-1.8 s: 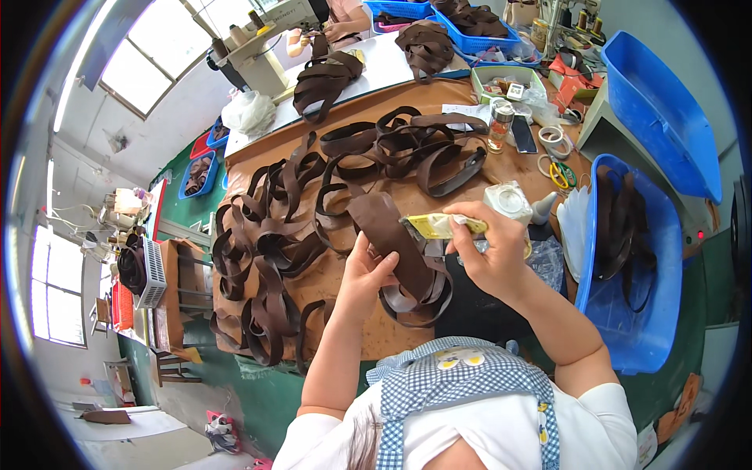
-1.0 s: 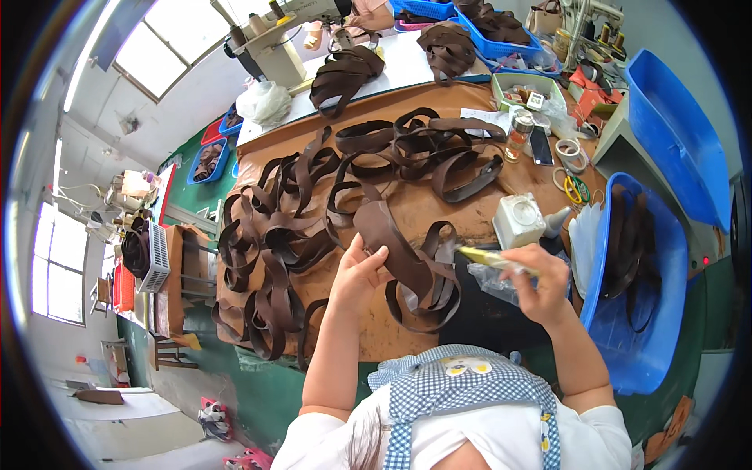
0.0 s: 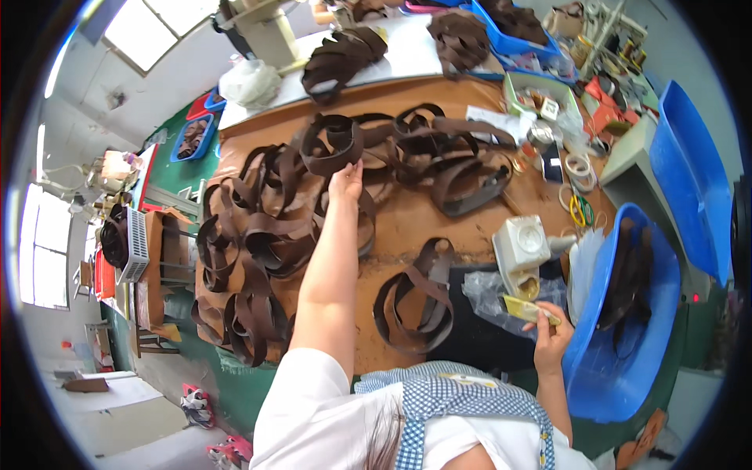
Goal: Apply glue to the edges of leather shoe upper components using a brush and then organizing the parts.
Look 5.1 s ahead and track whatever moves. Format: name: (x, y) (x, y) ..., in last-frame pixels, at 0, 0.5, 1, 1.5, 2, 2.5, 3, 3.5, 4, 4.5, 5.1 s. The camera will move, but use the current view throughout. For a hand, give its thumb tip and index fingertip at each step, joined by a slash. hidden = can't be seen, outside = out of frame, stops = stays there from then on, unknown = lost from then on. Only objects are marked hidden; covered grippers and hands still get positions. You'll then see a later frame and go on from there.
yellow glue brush: (529, 310) (543, 304) (539, 285) (541, 295) (522, 298) (482, 303) (512, 319) (506, 299) (470, 297) (514, 317) (494, 301)
brown leather loop: (331, 145) (349, 147) stops
brown leather loop: (412, 310) (412, 310) (406, 302) (410, 310) (419, 261) (419, 265) (424, 273) (415, 283) (419, 293) (418, 293) (417, 304)
left hand: (350, 159)/(344, 150) (407, 284)/(407, 276) (380, 320)/(370, 320) (394, 342)/(391, 318) (423, 299)/(407, 257) (422, 290)/(404, 246) (401, 273)/(406, 252) (415, 293)/(409, 256) (411, 293)/(412, 267) (385, 275)/(395, 265) (397, 284)/(397, 255)
right hand: (542, 314)/(539, 307) (554, 305)/(552, 299) (548, 283)/(549, 280) (549, 294)/(549, 289) (545, 300)/(535, 291) (498, 307)/(495, 296) (526, 324)/(524, 314) (525, 303)/(520, 289) (486, 297)/(482, 288) (531, 320)/(527, 312) (517, 302)/(511, 289)

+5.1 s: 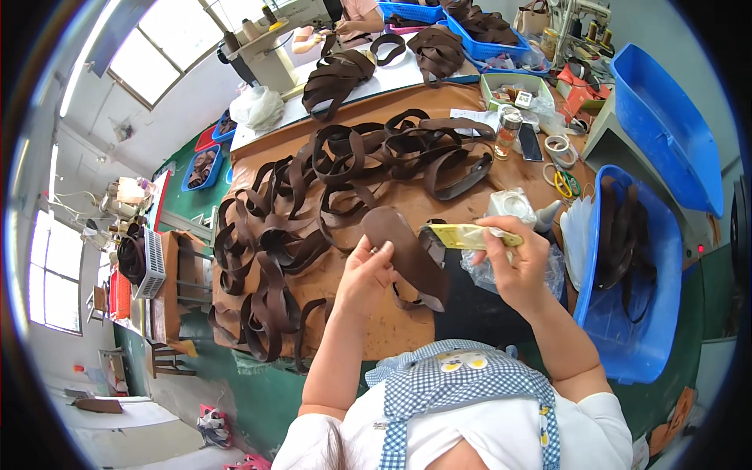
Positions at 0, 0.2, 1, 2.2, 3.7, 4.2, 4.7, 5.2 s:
yellow glue brush: (470, 236) (455, 223) (449, 268) (517, 268) (537, 255) (539, 263) (499, 248) (462, 229)
brown leather loop: (404, 251) (399, 243) (401, 242) (262, 228) (275, 220) stops
brown leather loop: (428, 253) (428, 253) (428, 253) (428, 253) (428, 253) (413, 277) (422, 254) (416, 229)
left hand: (389, 247)/(387, 226) (401, 251)/(394, 222) (377, 239)/(378, 217) (281, 231)/(280, 226) (400, 289)/(379, 274) (393, 300)/(389, 295) (419, 285)/(411, 259) (422, 281)/(417, 258)
right hand: (490, 233)/(482, 223) (469, 222)/(461, 213) (477, 280)/(464, 270) (530, 269)/(525, 262) (544, 253)/(543, 249) (544, 260)/(545, 257) (518, 240)/(510, 238) (475, 227)/(471, 219)

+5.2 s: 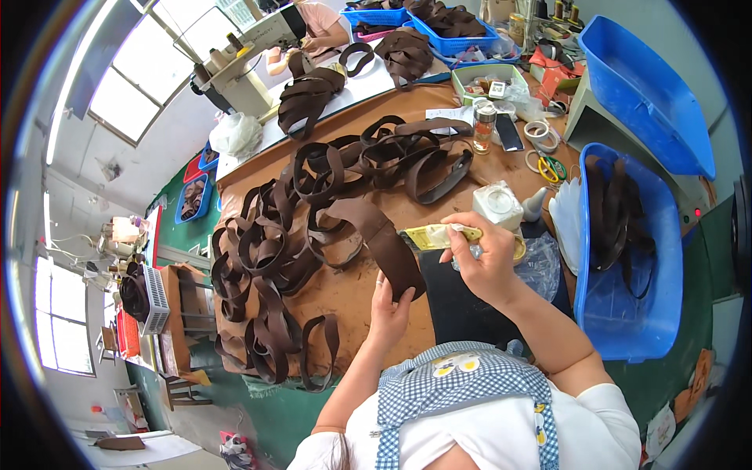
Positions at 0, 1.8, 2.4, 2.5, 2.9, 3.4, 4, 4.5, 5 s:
yellow glue brush: (439, 235) (437, 245) (448, 283) (462, 275) (458, 256) (425, 249) (439, 276) (441, 240) (467, 250)
brown leather loop: (385, 244) (378, 267) (379, 268) (380, 275) (387, 278) (389, 269) (387, 266) (328, 286) (224, 318)
left hand: (412, 289)/(404, 267) (390, 275)/(376, 246) (371, 264)/(372, 246) (374, 267)/(377, 251) (379, 273)/(376, 256) (387, 261)/(389, 257) (378, 254)/(381, 247) (368, 279)/(364, 267) (245, 325)/(233, 322)
right hand: (452, 231)/(447, 224) (456, 241)/(449, 232) (465, 286)/(458, 275) (479, 275)/(473, 267) (479, 253)/(473, 247) (443, 248)/(437, 239) (459, 274)/(450, 264) (477, 229)/(469, 221) (493, 235)/(486, 233)

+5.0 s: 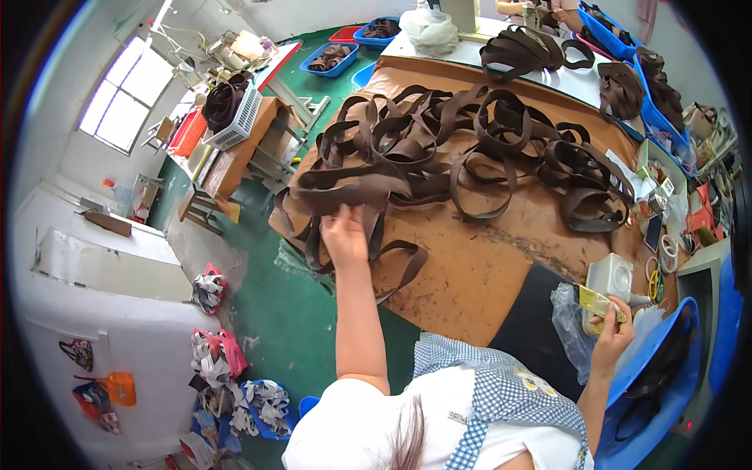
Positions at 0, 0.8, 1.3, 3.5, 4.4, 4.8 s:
yellow glue brush: (599, 304) (610, 330) stops
brown leather loop: (351, 190) (357, 199) (373, 213) hidden hidden hidden
bunch of brown leather loops: (656, 374) (656, 374) (656, 374) (623, 330) (510, 293) (512, 279)
blue plastic tub: (650, 388) (650, 388) (650, 388) (650, 388) (650, 388) (639, 419)
left hand: (342, 204)/(330, 192) (332, 197)/(337, 190) (467, 237)/(469, 227) (507, 364)/(531, 333) (454, 248)/(454, 242) (484, 231)/(477, 217)
right hand: (612, 306)/(608, 299) (611, 333)/(611, 330) (630, 377)/(647, 377) (616, 338)/(609, 338) (535, 377)/(542, 374) (581, 451)/(577, 440)

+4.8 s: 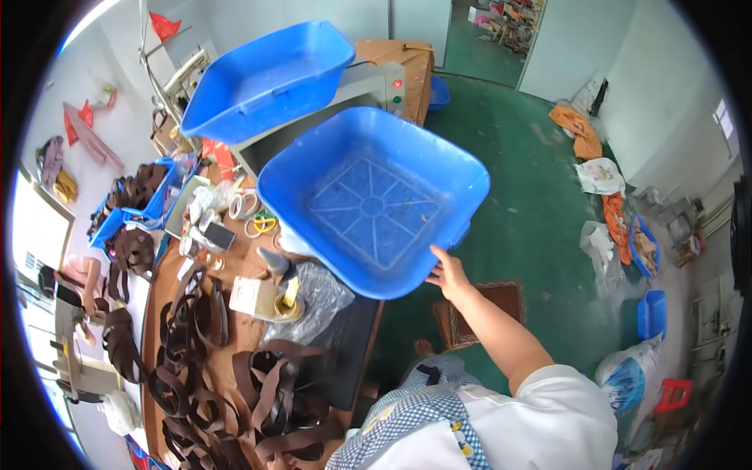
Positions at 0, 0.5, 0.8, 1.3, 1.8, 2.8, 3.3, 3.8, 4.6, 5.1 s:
yellow glue brush: (290, 291) (290, 291) (290, 291) (290, 291) (290, 291) (290, 291) (290, 291) (291, 286) (276, 305) (278, 303)
bunch of brown leather loops: (282, 397) (282, 397) (282, 397) (282, 397) (282, 397) (282, 397) (281, 404) (255, 387) (217, 452) (217, 452)
blue plastic tub: (374, 202) (401, 196) (454, 197) (510, 150) (438, 43) (387, 79) stops
left hand: (257, 405)/(251, 407) (242, 435)/(235, 443) (240, 453)/(234, 462) (226, 379)/(216, 382) (266, 330)/(251, 324) (331, 412)/(322, 410) (282, 414)/(258, 404) (256, 418)/(236, 419) (282, 412)/(269, 415) (282, 416)/(280, 417)
right hand: (432, 248)/(427, 252) (465, 259)/(462, 257) (518, 277)/(512, 271) (545, 238)/(545, 238) (480, 108)/(481, 111) (442, 142)/(442, 145) (363, 293)/(365, 294) (299, 288)/(296, 284) stops

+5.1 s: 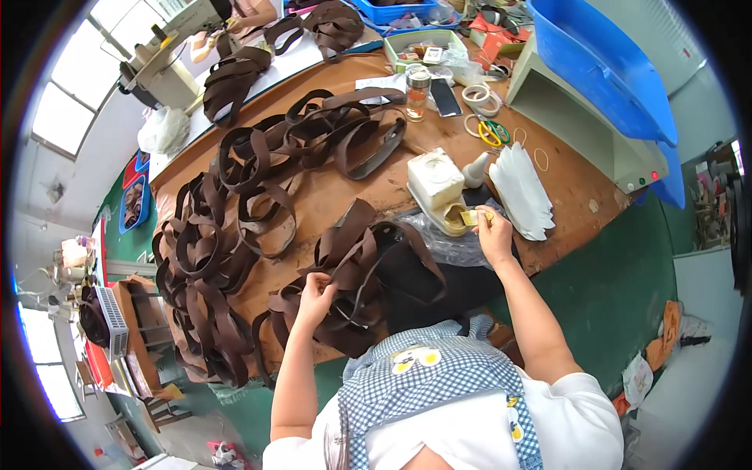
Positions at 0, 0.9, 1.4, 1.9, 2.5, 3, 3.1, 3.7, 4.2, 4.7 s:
yellow glue brush: (474, 217) (434, 230) (381, 213) (392, 274) (451, 255) (363, 239) (344, 230) (358, 274) (354, 280) (367, 276)
brown leather loop: (353, 261) (341, 228) (335, 209) (333, 227) (330, 248) (314, 233) (316, 232) (314, 235) (322, 244) (348, 193)
left hand: (334, 285)/(327, 280) (349, 264)/(338, 238) (349, 263)/(346, 242) (333, 252)/(326, 228) (313, 249)/(323, 221) (323, 245)/(312, 216) (325, 246)/(315, 218) (306, 241)/(302, 214) (284, 231)/(291, 217) unknown
right hand: (480, 212)/(477, 209) (458, 214)/(443, 209) (407, 196)/(393, 186) (412, 261)/(400, 250) (469, 244)/(458, 231) (397, 210)/(382, 199) (380, 201)/(365, 190) (396, 260)/(375, 243) (405, 280)/(382, 276) (414, 280)/(392, 278)

